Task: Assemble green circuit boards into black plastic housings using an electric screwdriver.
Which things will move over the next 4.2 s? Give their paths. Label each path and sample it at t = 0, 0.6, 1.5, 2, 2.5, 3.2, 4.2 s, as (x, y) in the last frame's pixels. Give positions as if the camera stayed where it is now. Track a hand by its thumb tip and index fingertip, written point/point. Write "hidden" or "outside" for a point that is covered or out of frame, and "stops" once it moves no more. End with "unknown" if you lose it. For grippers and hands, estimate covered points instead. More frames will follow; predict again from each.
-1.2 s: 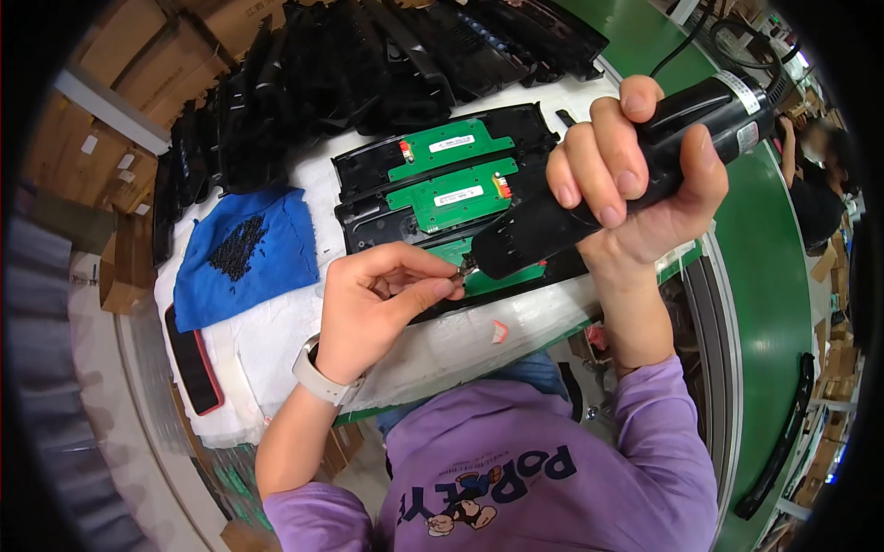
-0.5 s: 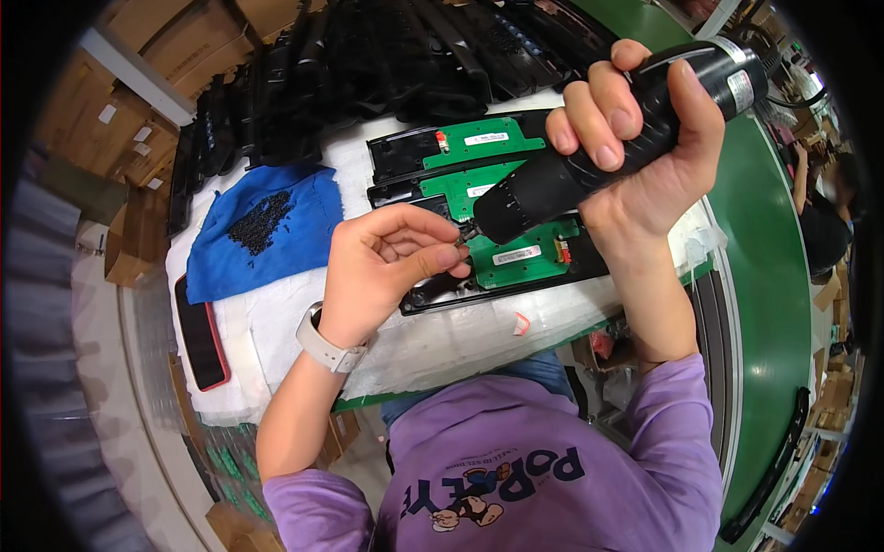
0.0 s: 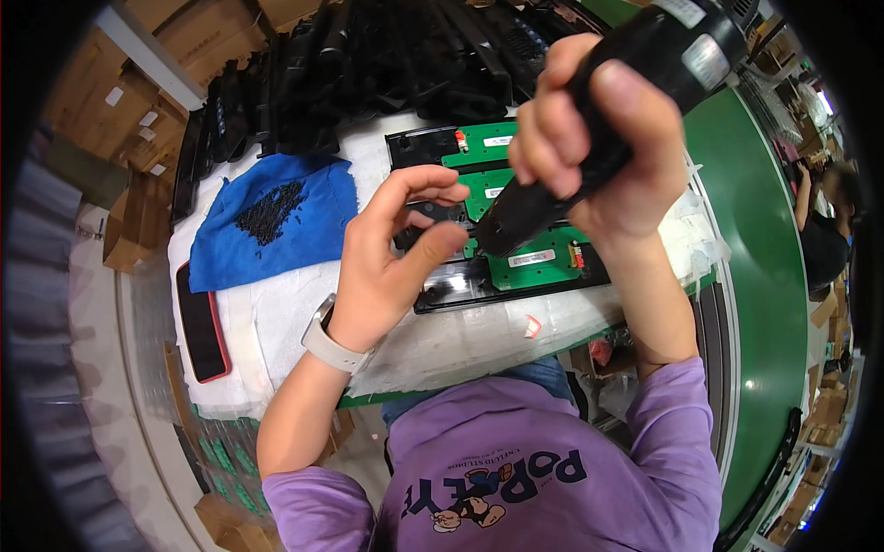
black electric screwdriver: (608, 121) (527, 109) (491, 118) (707, 183) (693, 194) stops
black housing with green circuit board: (514, 269) (514, 269) (514, 269) (526, 259) (541, 216) (517, 196) (533, 228)
black housing with green circuit board: (486, 145) (486, 145) (486, 145) (486, 145) (486, 145) (468, 140) (537, 160)
left hand: (467, 229)/(454, 184) (447, 241)/(445, 235) (440, 238)/(436, 221) (486, 325)/(499, 246) (499, 235)/(468, 216) (464, 256)/(468, 213) (470, 280)/(479, 251)
right hand: (613, 67)/(560, 76) (444, 155)/(452, 140) (415, 225)/(433, 162) (684, 159)/(694, 139) (605, 226)/(607, 162) (493, 153)/(499, 126) (556, 138)/(555, 148)

